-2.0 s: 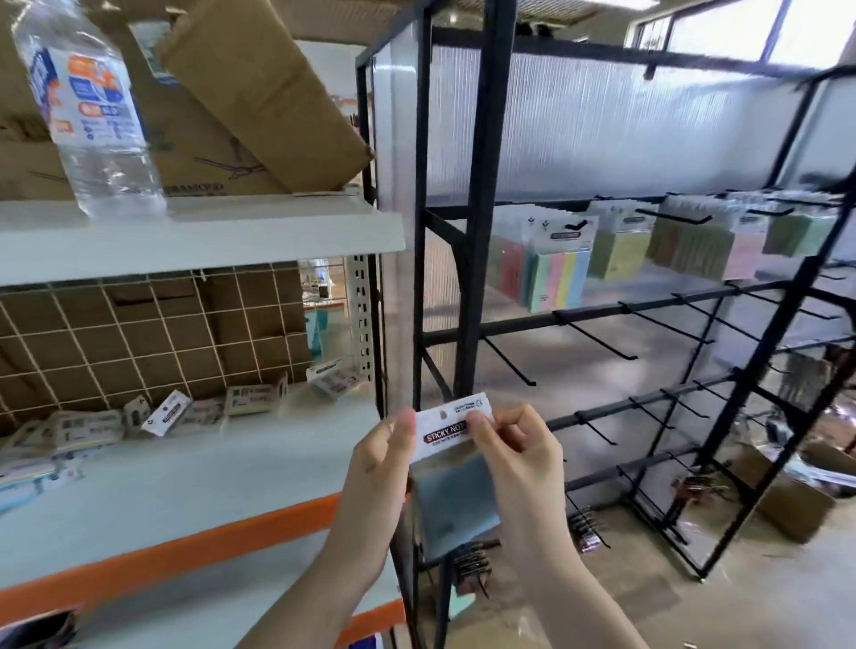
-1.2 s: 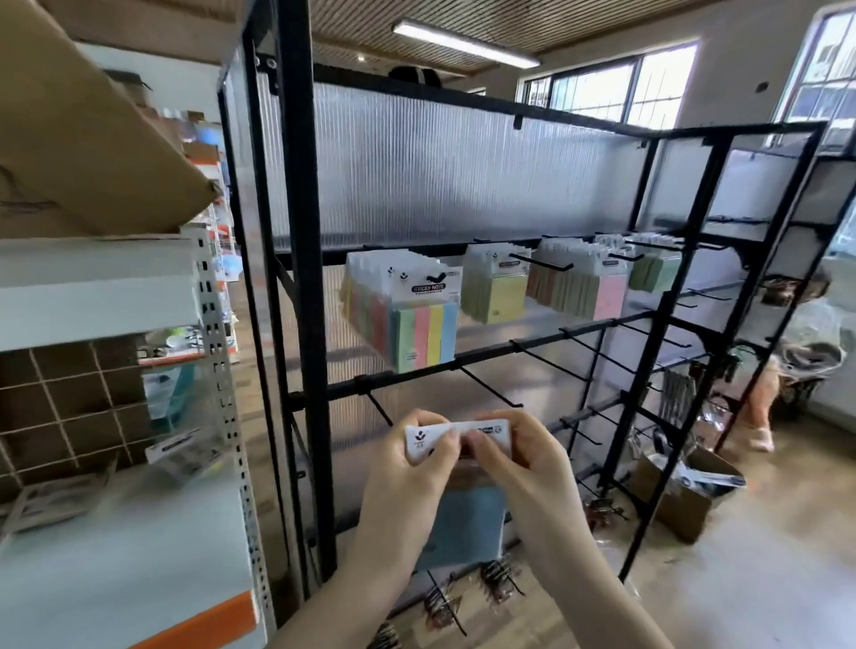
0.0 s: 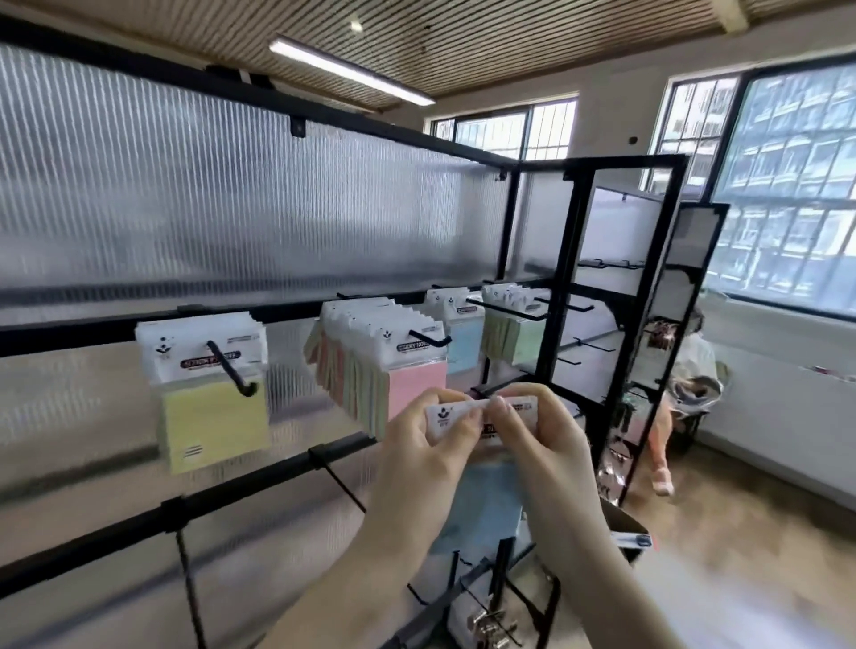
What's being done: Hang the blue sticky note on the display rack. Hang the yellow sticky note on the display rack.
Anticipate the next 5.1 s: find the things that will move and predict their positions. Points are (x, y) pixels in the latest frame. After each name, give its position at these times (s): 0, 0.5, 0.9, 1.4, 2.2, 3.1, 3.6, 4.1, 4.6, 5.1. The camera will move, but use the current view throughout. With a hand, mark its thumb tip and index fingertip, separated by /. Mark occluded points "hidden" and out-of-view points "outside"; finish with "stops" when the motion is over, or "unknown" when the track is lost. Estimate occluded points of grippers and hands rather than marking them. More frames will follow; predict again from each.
blue sticky note pack: (481, 482) (567, 408) (564, 358) (553, 350) (518, 339) (475, 340) (483, 336) hidden hidden hidden
left hand: (482, 401)/(485, 405) (560, 353)/(569, 352) (562, 311)/(564, 314) (548, 306)/(551, 307) (496, 330)/(475, 321) (452, 362)/(449, 357) (437, 453)/(439, 444) outside unknown
right hand: (484, 392)/(483, 405) (554, 354)/(557, 359) (564, 314)/(559, 321) (553, 308)/(546, 317) (516, 322)/(534, 298) (487, 363)/(478, 342) (469, 437)/(451, 436) (273, 636)/(241, 636) unknown

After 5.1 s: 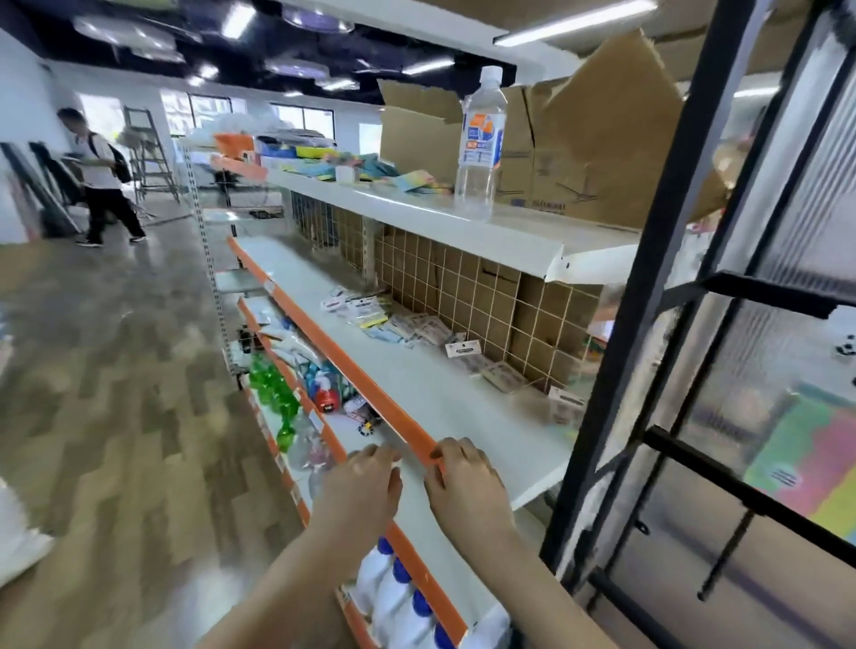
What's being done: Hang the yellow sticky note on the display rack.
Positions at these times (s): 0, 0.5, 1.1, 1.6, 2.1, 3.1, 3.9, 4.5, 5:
yellow sticky note pack: hidden hidden hidden hidden hidden (368, 287) (380, 301) (377, 299) (361, 283)
yellow sticky note pack: hidden hidden hidden hidden hidden (377, 310) (402, 336) (394, 320) (393, 313)
left hand: (396, 453)/(401, 434) (338, 406)/(339, 396) (268, 345)/(273, 343) (292, 318)/(300, 314) (320, 306)/(326, 298) (366, 308)/(374, 297) (376, 318)/(389, 302) (366, 313)/(380, 303) (360, 273)/(369, 272)
right hand: (433, 458)/(434, 451) (383, 390)/(384, 391) (313, 336)/(315, 338) (329, 317)/(331, 315) (349, 310)/(359, 305) (366, 321)/(377, 313) (391, 345)/(401, 336) (384, 321)/(395, 327) (396, 318)/(385, 320)

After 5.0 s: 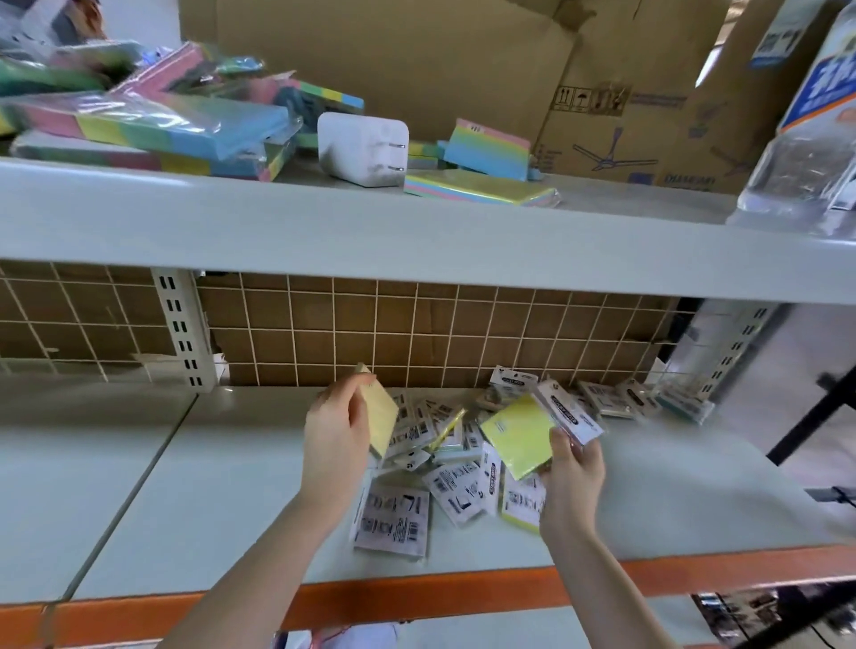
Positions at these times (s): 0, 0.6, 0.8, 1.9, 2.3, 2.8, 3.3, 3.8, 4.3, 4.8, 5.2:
yellow sticky note pack: (377, 412) (525, 425) (607, 446) outside outside outside outside outside outside outside outside
yellow sticky note pack: (532, 428) (556, 503) (621, 504) hidden hidden hidden hidden hidden hidden hidden hidden
left hand: (353, 393)/(373, 377) (479, 444)/(483, 412) (537, 466)/(547, 439) outside outside outside outside outside outside outside outside
right hand: (552, 434)/(562, 452) (556, 441)/(536, 461) (620, 443)/(596, 455) outside outside outside outside outside outside outside outside

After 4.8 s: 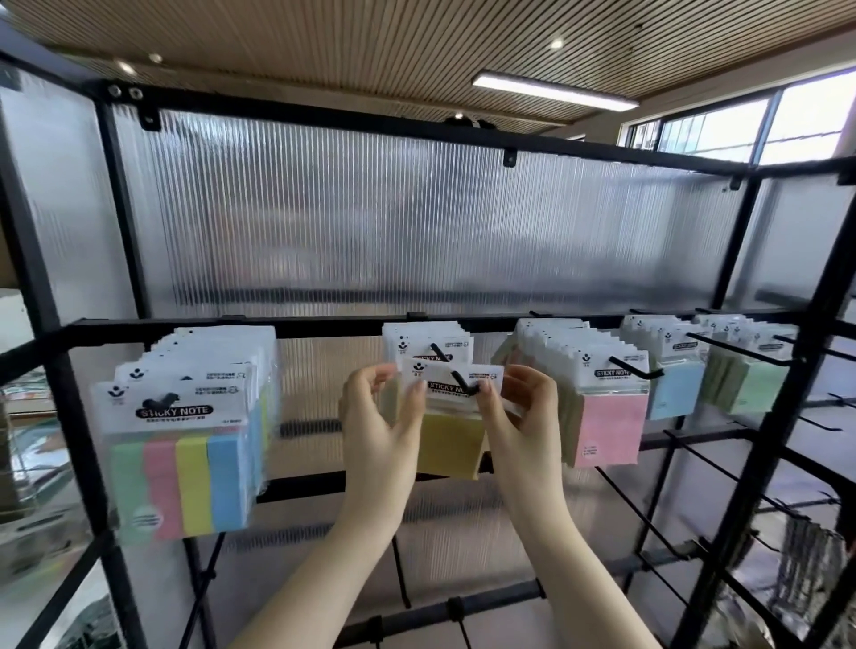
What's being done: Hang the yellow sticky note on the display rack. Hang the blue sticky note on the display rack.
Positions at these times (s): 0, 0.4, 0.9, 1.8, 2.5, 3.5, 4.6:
yellow sticky note pack: (449, 423) (435, 404) stops
left hand: (429, 382)/(401, 367) (412, 374)/(381, 364) (402, 394)/(396, 415) outside outside outside outside
right hand: (480, 381)/(504, 364) (457, 374)/(481, 361) (456, 400)/(463, 400) outside outside outside outside

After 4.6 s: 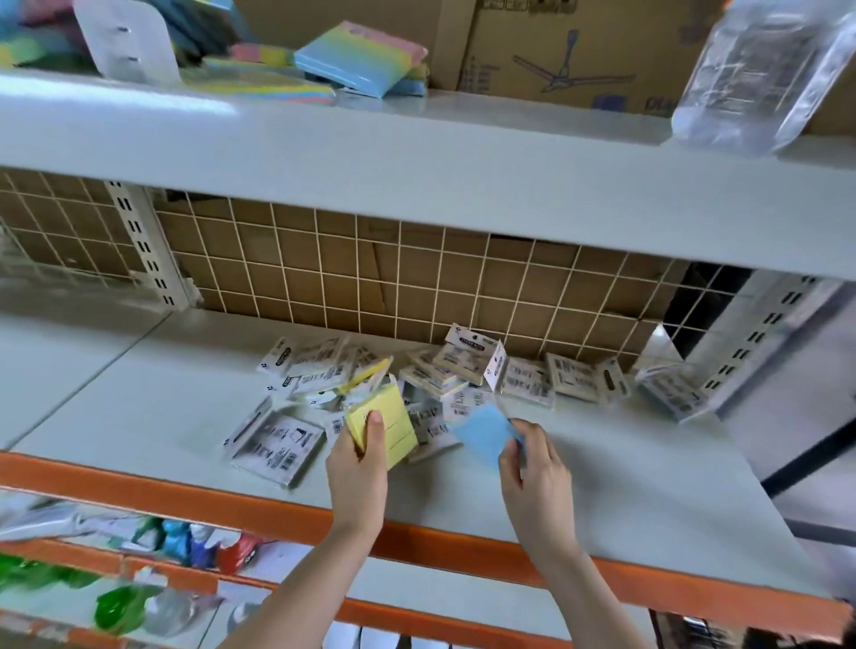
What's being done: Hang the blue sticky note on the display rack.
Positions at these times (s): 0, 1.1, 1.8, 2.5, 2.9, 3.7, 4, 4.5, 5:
yellow lined sticky note pack: (383, 426) (516, 434) outside outside outside outside outside outside outside
blue lined sticky note pack: (484, 428) (622, 444) outside hidden hidden outside outside outside outside
left hand: (376, 413)/(383, 413) (501, 418)/(515, 414) outside outside outside outside outside outside outside
right hand: (513, 440)/(506, 427) (619, 477)/(621, 443) outside outside outside outside outside outside outside

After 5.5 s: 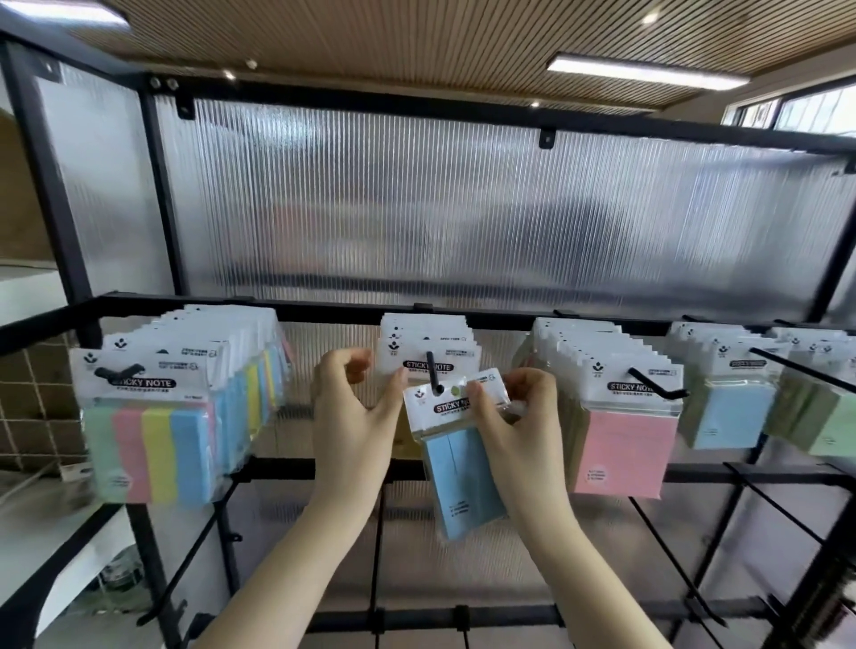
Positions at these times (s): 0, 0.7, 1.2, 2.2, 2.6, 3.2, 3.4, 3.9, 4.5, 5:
yellow lined sticky note pack: (408, 408) (426, 405) (426, 405) (426, 405) (426, 405) (426, 405) (426, 405) (426, 405) (426, 405) hidden
blue lined sticky note pack: (461, 455) (580, 549) outside (833, 438) (741, 401) (724, 398) (724, 398) (724, 398) hidden hidden
left hand: (408, 368)/(371, 354) (526, 448)/(521, 476) outside (834, 382)/(817, 360) (729, 390)/(698, 380) (681, 492)/(667, 485) (671, 541)/(673, 534) outside/(416, 638) outside outside
right hand: (470, 383)/(497, 381) (608, 456)/(625, 475) outside (855, 389)/outside (770, 393)/(781, 380) (724, 488)/(713, 474) (702, 512)/(684, 506) (490, 608)/(488, 614) outside outside

